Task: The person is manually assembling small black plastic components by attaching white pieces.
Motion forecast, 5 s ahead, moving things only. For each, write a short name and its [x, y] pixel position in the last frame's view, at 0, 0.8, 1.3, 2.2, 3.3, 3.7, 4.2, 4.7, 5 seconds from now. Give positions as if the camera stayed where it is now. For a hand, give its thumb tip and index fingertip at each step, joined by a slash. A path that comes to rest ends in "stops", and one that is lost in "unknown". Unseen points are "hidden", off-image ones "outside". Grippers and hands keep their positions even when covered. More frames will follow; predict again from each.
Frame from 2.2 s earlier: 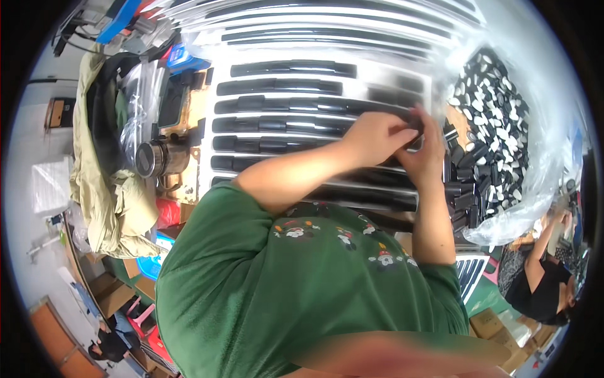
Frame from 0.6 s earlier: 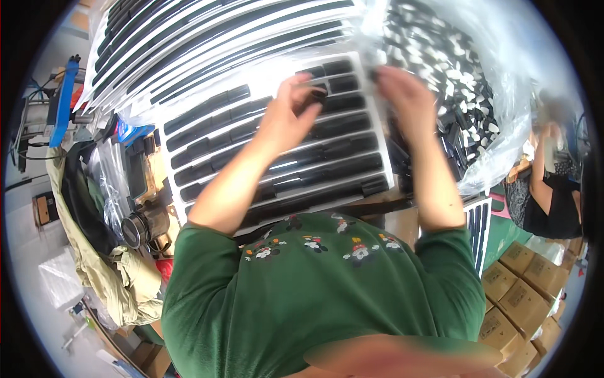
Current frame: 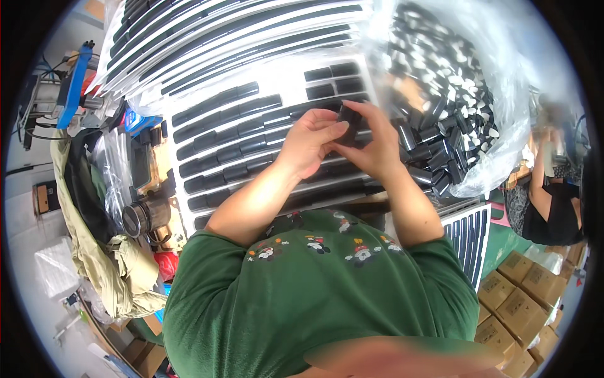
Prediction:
black plastic shell: [347, 126] [288, 78] [296, 78] stops
black plastic shell: [270, 102] [272, 100] [274, 99] [342, 131] [301, 97] [296, 96] stops
black plastic shell: hidden hidden hidden [251, 106] [251, 106] [251, 106] [262, 103] [334, 127] [342, 130]
black and white insert: hidden hidden [429, 90] [354, 119] hidden hidden hidden hidden hidden
black and white insert: hidden hidden hidden hidden hidden [405, 84] [403, 87] [340, 112] [346, 117]
left hand: [339, 126]/[334, 114] [279, 86]/[280, 76] [266, 116]/[282, 99] [334, 135]/[329, 123] [294, 100]/[296, 93] [291, 109]/[293, 93] [262, 103]/[258, 98] [326, 125]/[325, 124] [329, 125]/[333, 130]
right hand: [337, 149]/[349, 103] [432, 100]/[433, 92] [435, 98]/[435, 89] [360, 131]/[366, 110] [413, 97]/[416, 84] [417, 94]/[414, 78] [407, 94]/[408, 84] [337, 142]/[348, 106] [331, 149]/[346, 106]

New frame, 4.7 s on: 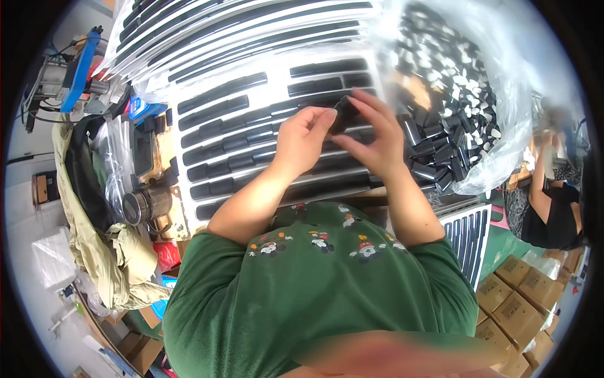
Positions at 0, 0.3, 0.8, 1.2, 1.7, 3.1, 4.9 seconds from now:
black plastic shell: [341, 117] [348, 121] [281, 93] [276, 95] [281, 92] hidden hidden
black plastic shell: [256, 79] [256, 79] [256, 79] [256, 79] [258, 78] [315, 80] hidden
black plastic shell: hidden hidden hidden hidden hidden [238, 85] [278, 83]
left hand: [332, 116]/[331, 115] [335, 116]/[339, 122] [275, 100]/[273, 92] [269, 103]/[271, 93] [258, 83]/[254, 73] [303, 90]/[300, 86] [280, 103]/[276, 95]
right hand: [344, 133]/[355, 98] [337, 140]/[353, 98] [412, 78]/[417, 69] [415, 76]/[423, 74] [419, 86]/[423, 73] [371, 90]/[381, 68] [372, 92]/[376, 67]

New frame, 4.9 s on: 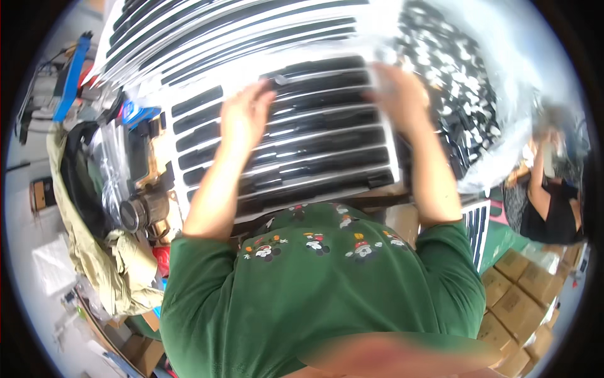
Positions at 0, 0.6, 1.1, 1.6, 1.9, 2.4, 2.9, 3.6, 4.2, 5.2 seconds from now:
black plastic shell: [275, 83] [247, 82] [247, 82] [247, 82] [247, 82] hidden hidden hidden hidden hidden
black plastic shell: [211, 94] [215, 90] [323, 128] [328, 137] [220, 85] [224, 91] [224, 91] [224, 91] [224, 91] hidden
black plastic shell: hidden hidden [192, 104] [192, 104] [194, 103] [196, 101] [197, 101] [320, 133] [331, 137] [196, 102]
black and white insert: hidden [414, 61] [334, 111] [332, 122] hidden hidden hidden hidden hidden hidden
black and white insert: hidden hidden hidden hidden hidden [408, 56] [411, 84] [335, 110] [338, 118] hidden
left hand: [278, 103]/[273, 95] [213, 95]/[213, 84] [316, 132]/[320, 117] [312, 130]/[323, 126] [223, 92]/[223, 81] [193, 108]/[193, 94] [203, 105]/[202, 90] [319, 145]/[315, 117] [322, 146]/[332, 125] [194, 109]/[198, 97]
right hand: [372, 92]/[377, 66] [417, 66]/[418, 58] [349, 120]/[348, 95] [323, 156]/[331, 115] [398, 61]/[403, 54] [410, 61]/[410, 48] [412, 88]/[418, 77] [331, 142]/[338, 108] [331, 151]/[337, 109] [407, 68]/[413, 64]

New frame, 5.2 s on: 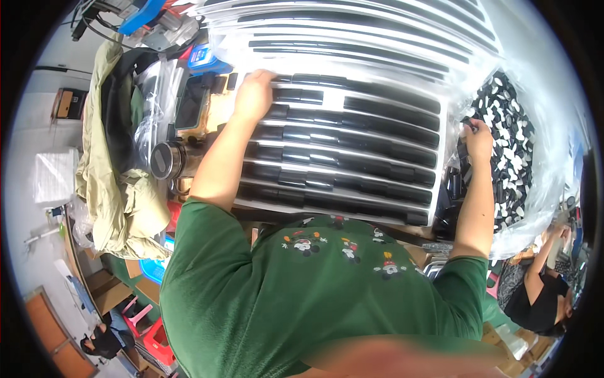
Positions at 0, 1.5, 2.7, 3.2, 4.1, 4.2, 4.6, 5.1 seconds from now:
black plastic shell: hidden [376, 160] [253, 77] stops
black plastic shell: [311, 96] [311, 96] [312, 97] [372, 143] [380, 268] [379, 246] [325, 99] [334, 103]
black and white insert: [469, 124] [381, 153] hidden hidden hidden hidden hidden hidden
black and white insert: hidden hidden hidden [427, 140] [381, 275] [378, 252] hidden hidden
left hand: [267, 83]/[275, 74] [369, 170]/[373, 162] [309, 103]/[307, 89] [356, 150]/[361, 135] [365, 255]/[380, 243] [362, 232]/[376, 222] [315, 104]/[317, 97] [299, 96]/[295, 86]
right hand: [467, 126]/[473, 124] [359, 183]/[384, 149] [480, 145]/[482, 141] [437, 157]/[440, 141] [374, 294]/[363, 220] [374, 266]/[372, 200] [471, 123]/[476, 116] [479, 128]/[481, 120]

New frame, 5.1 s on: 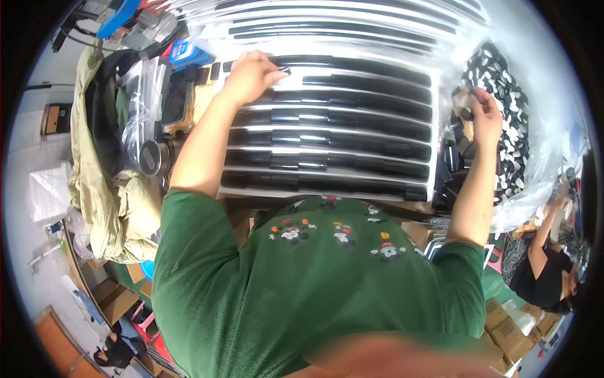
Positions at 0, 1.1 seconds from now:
black plastic shell: [281, 72] [391, 204]
black and white insert: [469, 96] [388, 206]
left hand: [281, 80]/[276, 71] [366, 206]/[380, 183]
right hand: [469, 96]/[470, 88] [396, 217]/[357, 181]

